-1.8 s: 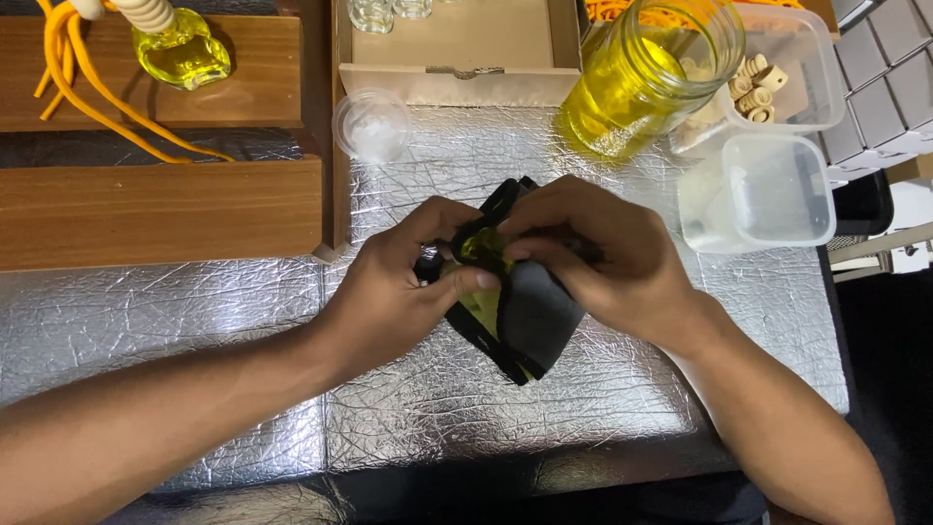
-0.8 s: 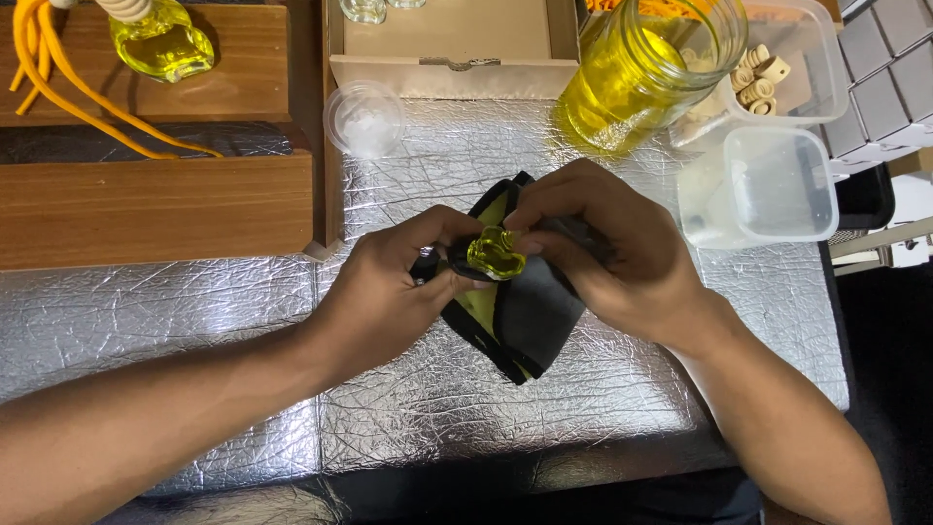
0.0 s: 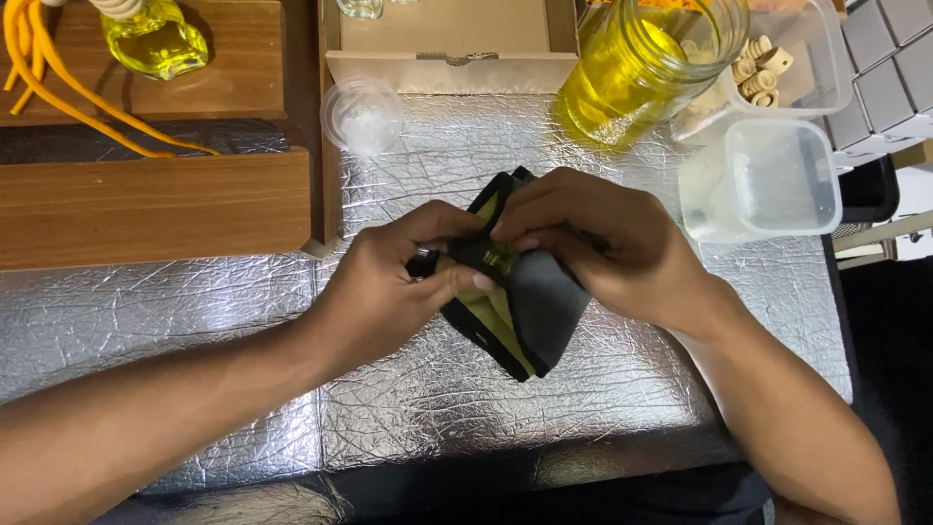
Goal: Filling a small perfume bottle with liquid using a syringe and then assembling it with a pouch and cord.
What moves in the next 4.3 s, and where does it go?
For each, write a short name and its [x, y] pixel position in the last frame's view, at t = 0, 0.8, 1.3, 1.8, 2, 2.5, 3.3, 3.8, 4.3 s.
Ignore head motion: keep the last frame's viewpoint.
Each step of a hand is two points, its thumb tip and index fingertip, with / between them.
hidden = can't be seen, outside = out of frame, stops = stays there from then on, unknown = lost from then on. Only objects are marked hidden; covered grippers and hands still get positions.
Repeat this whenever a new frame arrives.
small glass bottle of yellow perfume: [493, 257] [487, 248] [495, 247] [498, 251] [502, 249] [489, 258] [509, 252] [566, 211] [609, 204]
dark gray and green cloth: [520, 292] [518, 291] [520, 288] [524, 291] [522, 291] [520, 295] [522, 287] [540, 283] [531, 280]
left hand: [488, 286]/[486, 236] [477, 259]/[488, 227] [491, 271]/[495, 234] [489, 279]/[494, 227] [493, 288]/[496, 229] [492, 284]/[482, 237] [478, 266]/[481, 241] [501, 299]/[502, 252] [522, 379]/[499, 389]
right hand: [534, 232]/[506, 232] [513, 260]/[491, 235] [534, 262]/[527, 231] [532, 247]/[533, 245] [542, 237]/[560, 226] [518, 257]/[496, 235] [532, 248]/[513, 233] [578, 183]/[569, 180] [568, 203]/[588, 234]

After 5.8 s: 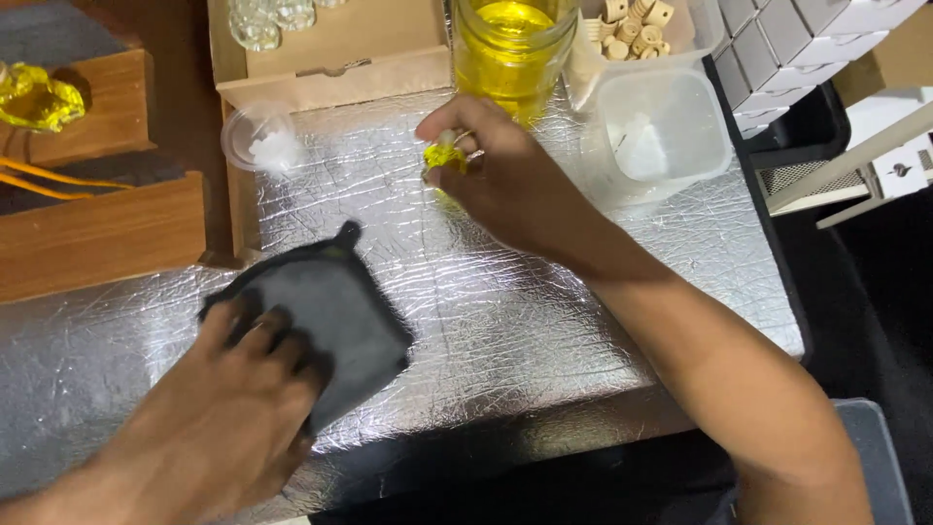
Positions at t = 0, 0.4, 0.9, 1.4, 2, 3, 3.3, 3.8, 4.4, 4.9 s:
small glass bottle of yellow perfume: [445, 160] [424, 170] [415, 181] [408, 188] [416, 174] [406, 179] [406, 175] [403, 162] [411, 167] [396, 171]
dark gray and green cloth: [318, 328] [142, 398] [153, 337] stops
left hand: [311, 442]/[298, 393] [112, 473]/[125, 486] [405, 208]/[395, 164] [376, 201]/[383, 155] [365, 167]/[359, 137] [366, 180]/[363, 160] [368, 176]/[360, 153] [369, 175]/[371, 121] [364, 175]/[373, 140] [382, 192]/[371, 134]
right hand: [430, 177]/[426, 145] [427, 192]/[414, 155] [406, 204]/[413, 178] [405, 192]/[404, 151] [404, 198]/[391, 121] [390, 201]/[378, 118] [395, 200]/[378, 120] [393, 184]/[383, 100] [392, 184]/[376, 116] [386, 177]/[357, 123]

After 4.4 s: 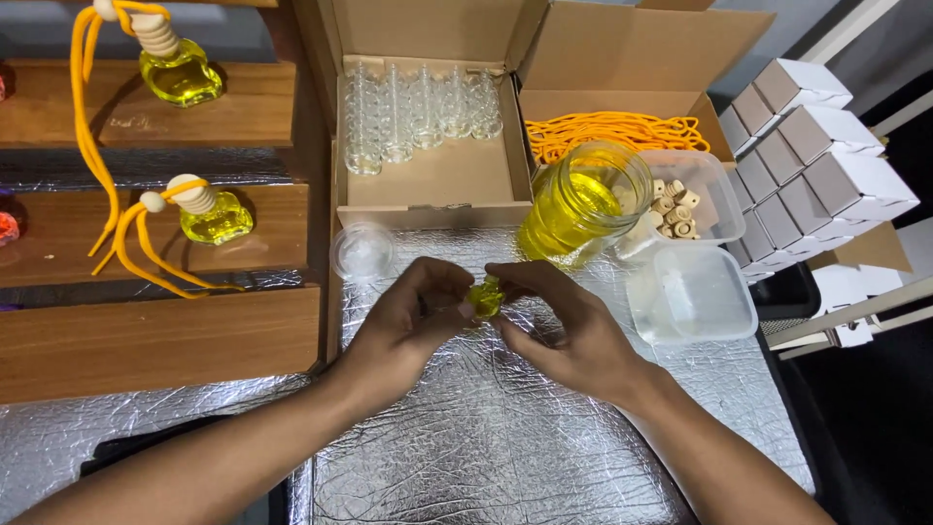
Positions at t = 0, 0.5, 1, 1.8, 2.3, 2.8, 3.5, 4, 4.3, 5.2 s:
left hand: [469, 313]/[470, 278] [485, 330]/[468, 273] [474, 319]/[467, 281] [456, 319]/[478, 270] [484, 362]/[502, 348] [499, 392]/[533, 370] [535, 413]/[573, 395] [530, 435]/[555, 407] [538, 434]/[556, 408] [508, 377]/[532, 376]
right hand: [493, 323]/[490, 267] [498, 321]/[482, 276] [491, 330]/[481, 271] [494, 303]/[486, 262] [662, 249]/[667, 231] [733, 149]/[737, 149] [680, 202]/[679, 208] [709, 202]/[698, 177] [692, 217]/[674, 210] [693, 247]/[650, 234]

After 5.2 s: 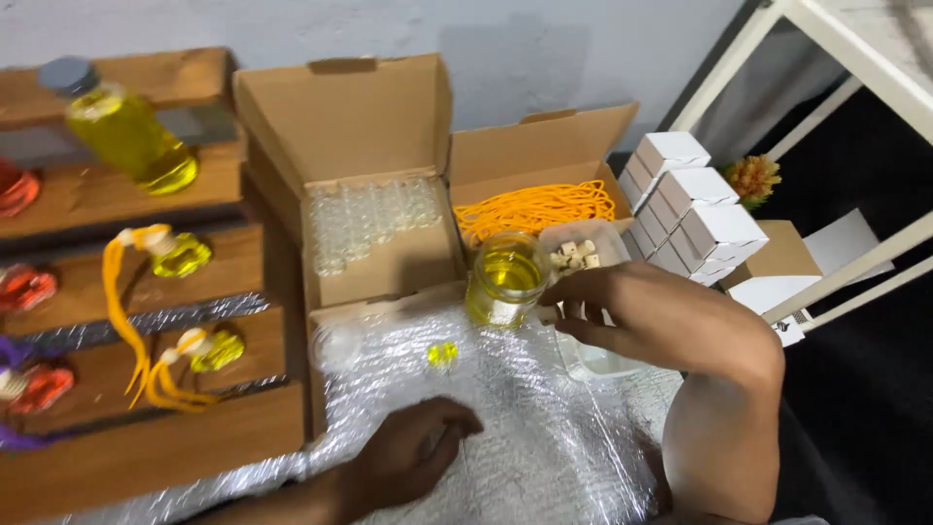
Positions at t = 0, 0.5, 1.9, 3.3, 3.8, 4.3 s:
ribbed wooden bottle cap: hidden [456, 379] [462, 401] [453, 406] hidden hidden
orange cord: hidden hidden hidden [502, 159] [581, 302] [477, 415]
left hand: [455, 430]/[474, 427] [459, 403]/[464, 375] [465, 415]/[467, 386] [456, 425]/[462, 398] [453, 413]/[451, 383] [445, 399]/[438, 377]
right hand: [557, 325]/[539, 311] [461, 392]/[455, 371] [532, 358]/[532, 352] [523, 137]/[528, 141] [586, 290]/[592, 280] [519, 440]/[512, 404]

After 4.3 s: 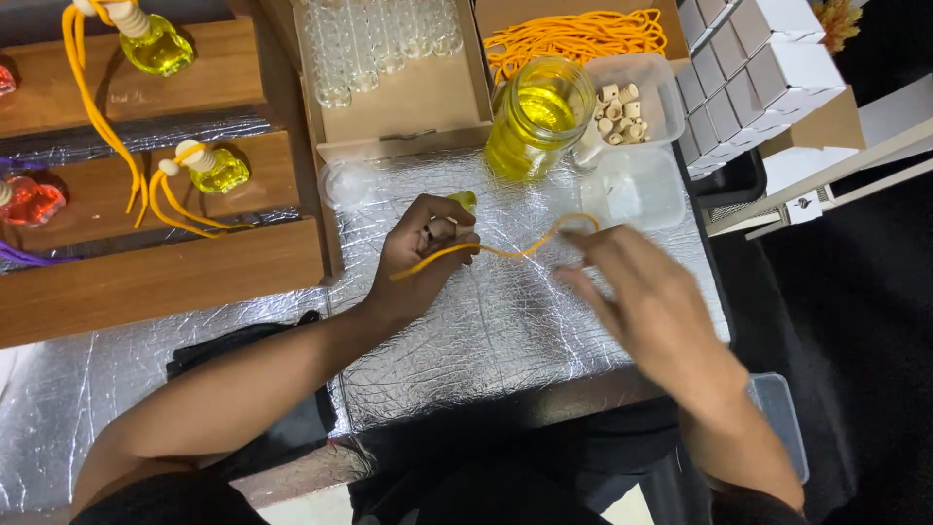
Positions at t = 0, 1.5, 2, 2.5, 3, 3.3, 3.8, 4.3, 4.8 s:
ribbed wooden bottle cap: hidden [452, 186] [454, 190] [464, 206] stops
orange cord: [510, 252] [544, 194] [531, 209] [527, 222] [521, 229] [510, 232] [525, 213] stops
left hand: [474, 238]/[467, 217] [453, 197]/[454, 170] [460, 205]/[456, 175] [470, 223]/[468, 193] [470, 224]/[464, 190] [467, 218]/[450, 182] [471, 218]/[456, 191] [471, 215]/[457, 191] [459, 204]/[457, 186]
right hand: [557, 274]/[554, 238] [502, 211]/[500, 217] [505, 206]/[502, 212] [500, 212]/[498, 216] [482, 213]/[487, 212] [471, 220]/[480, 193] [480, 205]/[480, 200] [483, 196]/[482, 193] [486, 199]/[488, 196]

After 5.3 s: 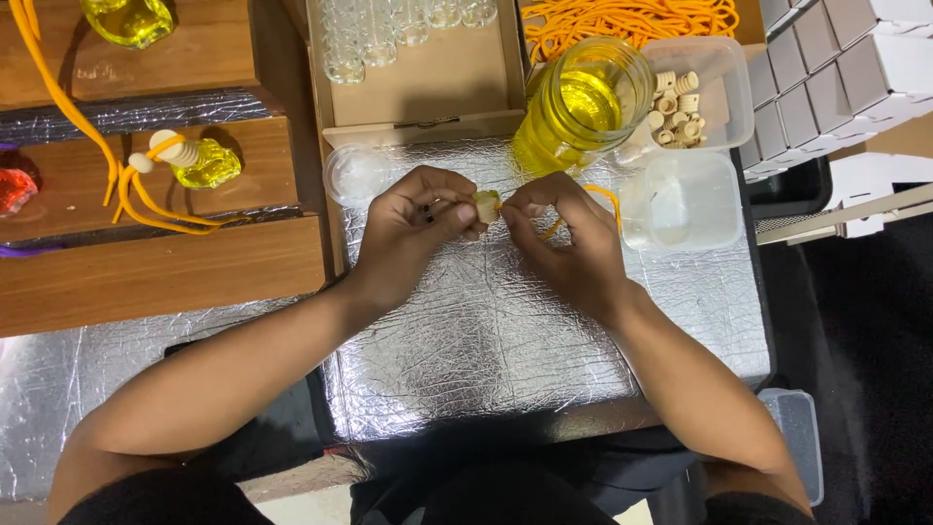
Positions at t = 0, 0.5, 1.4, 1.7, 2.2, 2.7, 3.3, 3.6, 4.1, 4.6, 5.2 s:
ribbed wooden bottle cap: [485, 209] [486, 214] [495, 223] [501, 218] [498, 228] [502, 224] [508, 214] [512, 210] [522, 201] [528, 195] [493, 221]
orange cord: [555, 226] [555, 229] [530, 225] [529, 223] [526, 229] [529, 230] [533, 217] [536, 213] [542, 205] [550, 201] [518, 222]
left hand: [470, 210]/[471, 190] [469, 212]/[475, 194] [456, 217]/[450, 196] [450, 214]/[444, 191] [470, 227]/[472, 212] [466, 234]/[480, 216] [456, 244]/[461, 224] [451, 244]/[455, 223] [453, 247]/[458, 230] [452, 247]/[460, 240] [475, 221]/[474, 206]
right hand: [508, 207]/[510, 206] [508, 213]/[505, 202] [496, 230]/[495, 206] [501, 223]/[501, 201] [499, 232]/[495, 211] [499, 228]/[498, 208] [512, 213]/[508, 189] [515, 207]/[511, 187] [521, 198]/[523, 177] [531, 195]/[532, 172] [496, 226]/[489, 202]

